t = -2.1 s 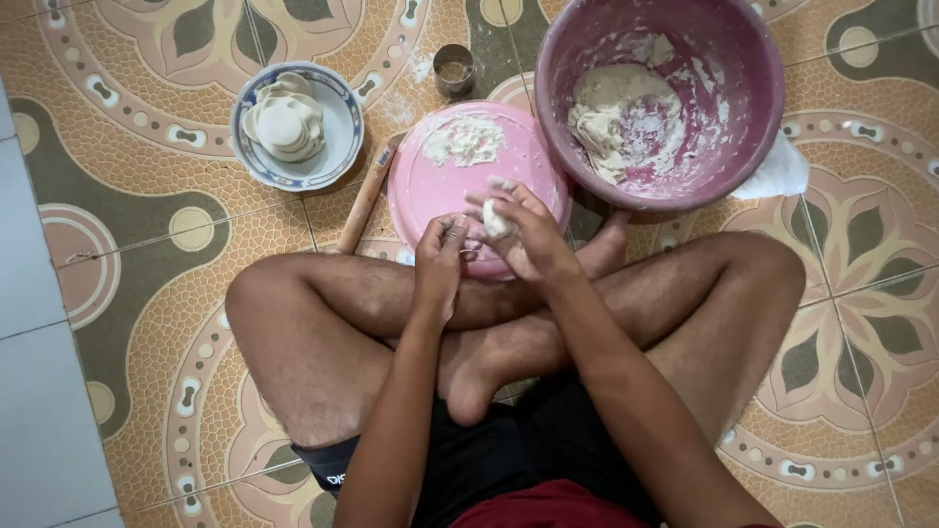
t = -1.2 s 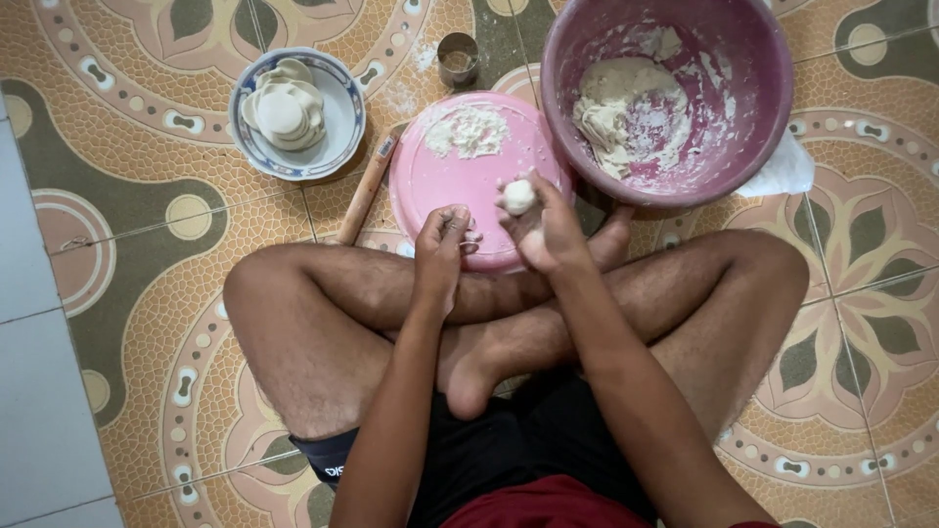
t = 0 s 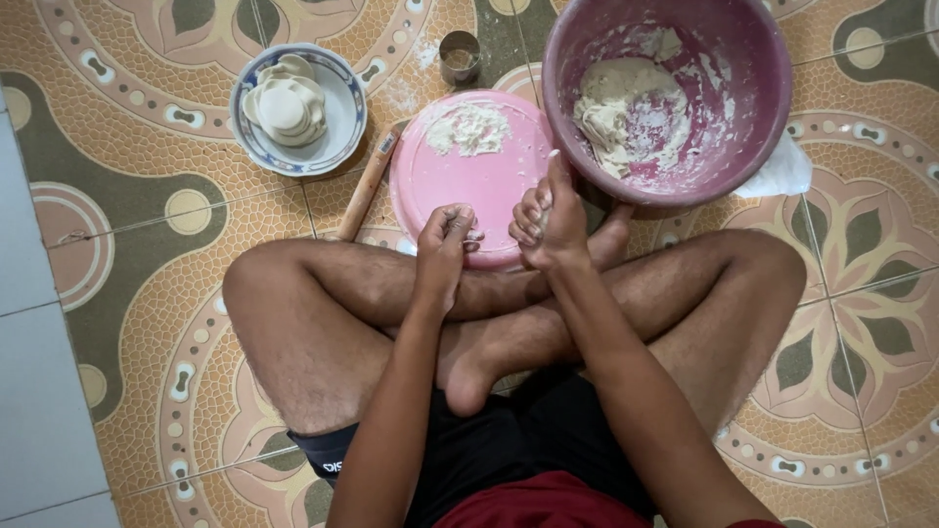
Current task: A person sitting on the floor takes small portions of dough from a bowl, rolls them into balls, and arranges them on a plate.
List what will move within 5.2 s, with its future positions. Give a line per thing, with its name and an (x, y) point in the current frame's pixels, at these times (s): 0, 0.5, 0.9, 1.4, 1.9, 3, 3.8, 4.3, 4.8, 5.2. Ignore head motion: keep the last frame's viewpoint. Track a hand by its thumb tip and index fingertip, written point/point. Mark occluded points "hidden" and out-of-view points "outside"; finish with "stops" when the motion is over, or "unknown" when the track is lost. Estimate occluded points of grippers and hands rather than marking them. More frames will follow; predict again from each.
small white dough ball: (541, 220) (529, 184) (542, 209) (528, 205) (538, 214) (549, 211) (544, 214) (526, 191) (553, 219) (546, 189)
right hand: (566, 157)/(551, 207) (559, 151)/(508, 177) (569, 155)/(540, 205) (567, 153)/(502, 184) (557, 157)/(553, 204) (577, 154)/(539, 194) (574, 156)/(546, 205) (583, 156)/(553, 202) (587, 157)/(561, 197) (570, 156)/(532, 176)

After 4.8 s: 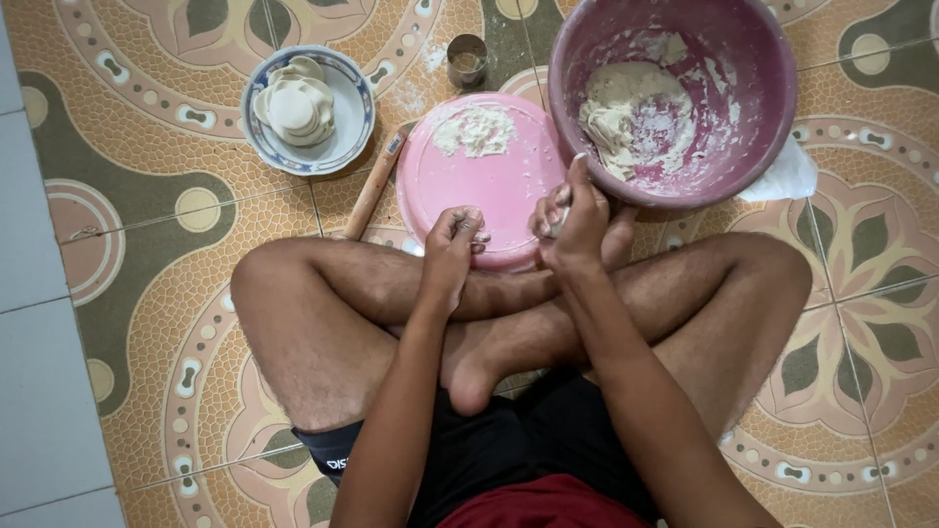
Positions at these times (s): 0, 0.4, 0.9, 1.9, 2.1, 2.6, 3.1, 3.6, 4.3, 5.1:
small white dough ball: (559, 221) (553, 191) (549, 213) (518, 203) (528, 202) (545, 219) (540, 210) (529, 210) (536, 221) (513, 205)
right hand: (594, 160)/(568, 200) (577, 159)/(539, 178) (581, 153)/(546, 194) (538, 167)/(524, 181) (556, 160)/(514, 181) (559, 164)/(553, 198) (558, 160)/(530, 184) (547, 178)/(521, 187) (560, 161)/(530, 188) (529, 159)/(515, 180)

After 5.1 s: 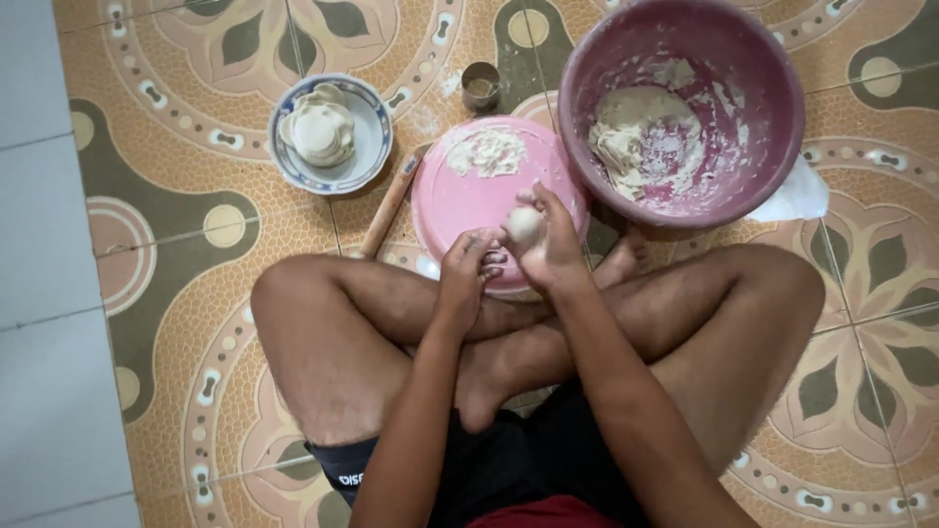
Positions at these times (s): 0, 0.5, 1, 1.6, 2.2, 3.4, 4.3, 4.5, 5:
small white dough ball: (524, 224) (538, 230) (555, 242) (537, 220) (529, 209) (523, 220) (537, 226) (546, 226) (549, 229)
right hand: (540, 181)/(527, 200) (548, 196)/(530, 214) (568, 183)/(549, 208) (553, 186)/(527, 199) (555, 181)/(519, 193) (544, 194)/(526, 200) (542, 190)/(535, 198) (546, 189)/(536, 208) (565, 180)/(540, 207)

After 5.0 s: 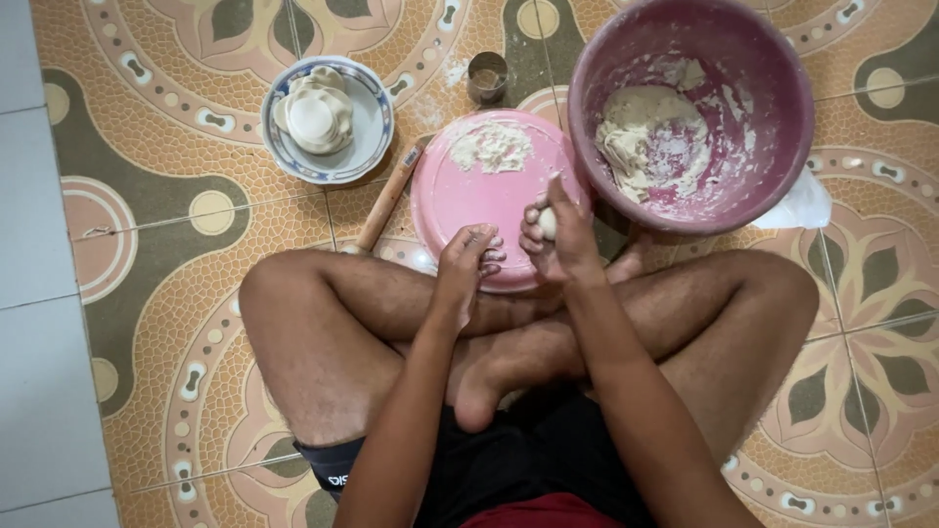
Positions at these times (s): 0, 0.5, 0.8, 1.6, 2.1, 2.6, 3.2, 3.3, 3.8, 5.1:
small white dough ball: (547, 223) (544, 213) (543, 220) (532, 207) (532, 221) (534, 225) (559, 228) (552, 228) (544, 220) (517, 222)
right hand: (563, 173)/(538, 201) (576, 171)/(526, 194) (561, 179)/(540, 198) (568, 174)/(536, 192) (554, 181)/(538, 198) (547, 181)/(526, 204) (585, 170)/(556, 209) (576, 171)/(552, 200) (551, 177)/(531, 189) (536, 190)/(519, 189)

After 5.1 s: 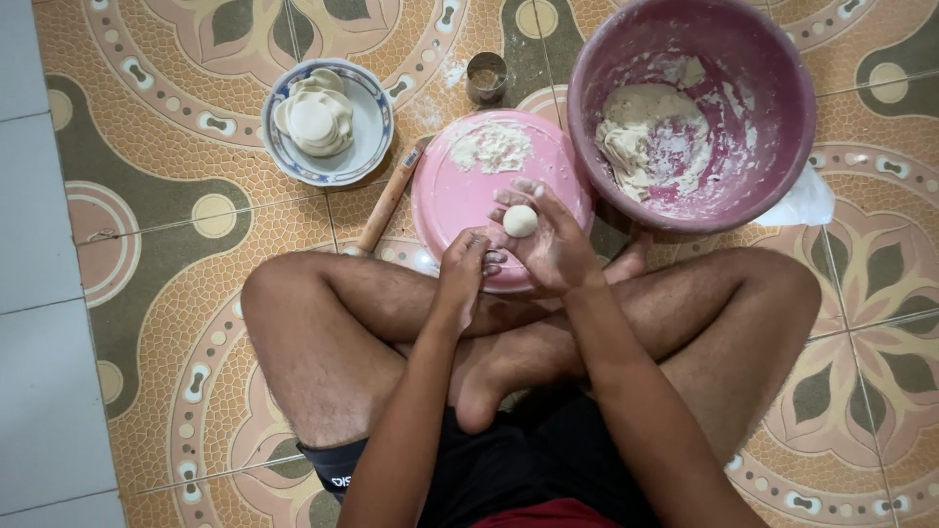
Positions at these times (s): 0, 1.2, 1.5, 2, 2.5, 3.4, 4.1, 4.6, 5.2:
small white dough ball: (519, 221) (530, 213) (530, 205) (519, 236) (541, 213) (529, 205) (548, 211) (537, 202) (523, 210)
left hand: (488, 237)/(495, 234) (488, 232)/(495, 232) (489, 235)/(495, 232) (486, 230)/(492, 226) (488, 233)/(495, 229) (490, 236)/(496, 231) (484, 234)/(494, 229) (486, 231)/(495, 229) (469, 222)/(490, 230)
right hand: (538, 190)/(522, 188) (540, 182)/(522, 191) (533, 185)/(528, 182) (515, 207)/(506, 206) (553, 181)/(521, 195) (554, 181)/(526, 189) (573, 172)/(532, 190) (565, 171)/(530, 180) (538, 181)/(529, 194)

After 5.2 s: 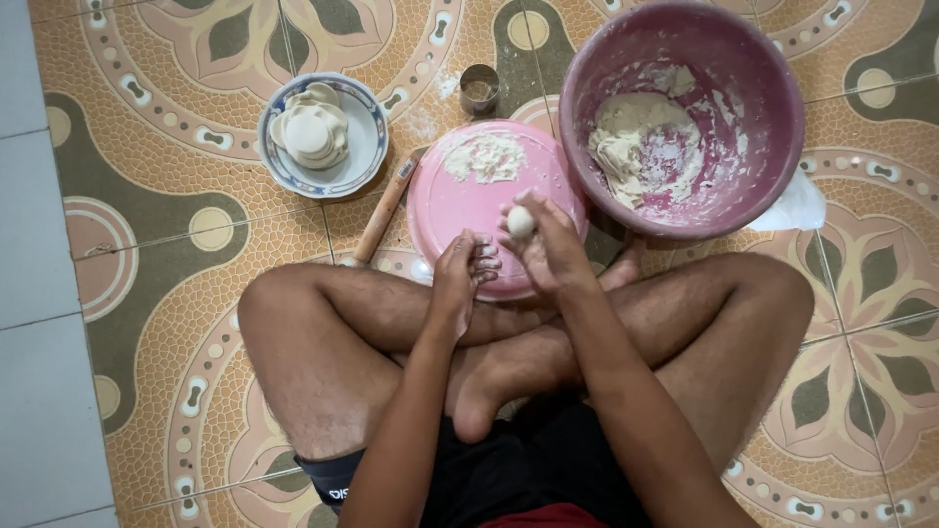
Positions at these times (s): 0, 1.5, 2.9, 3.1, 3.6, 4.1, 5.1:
small white dough ball: (519, 221) (513, 239) (540, 239) (538, 224) (535, 233) (531, 239) (552, 219)
right hand: (533, 193)/(524, 206) (519, 202)/(508, 220) (553, 190)/(534, 213) (568, 187)/(522, 209) (541, 193)/(525, 206) (527, 200)/(523, 211) (583, 181)/(540, 208)

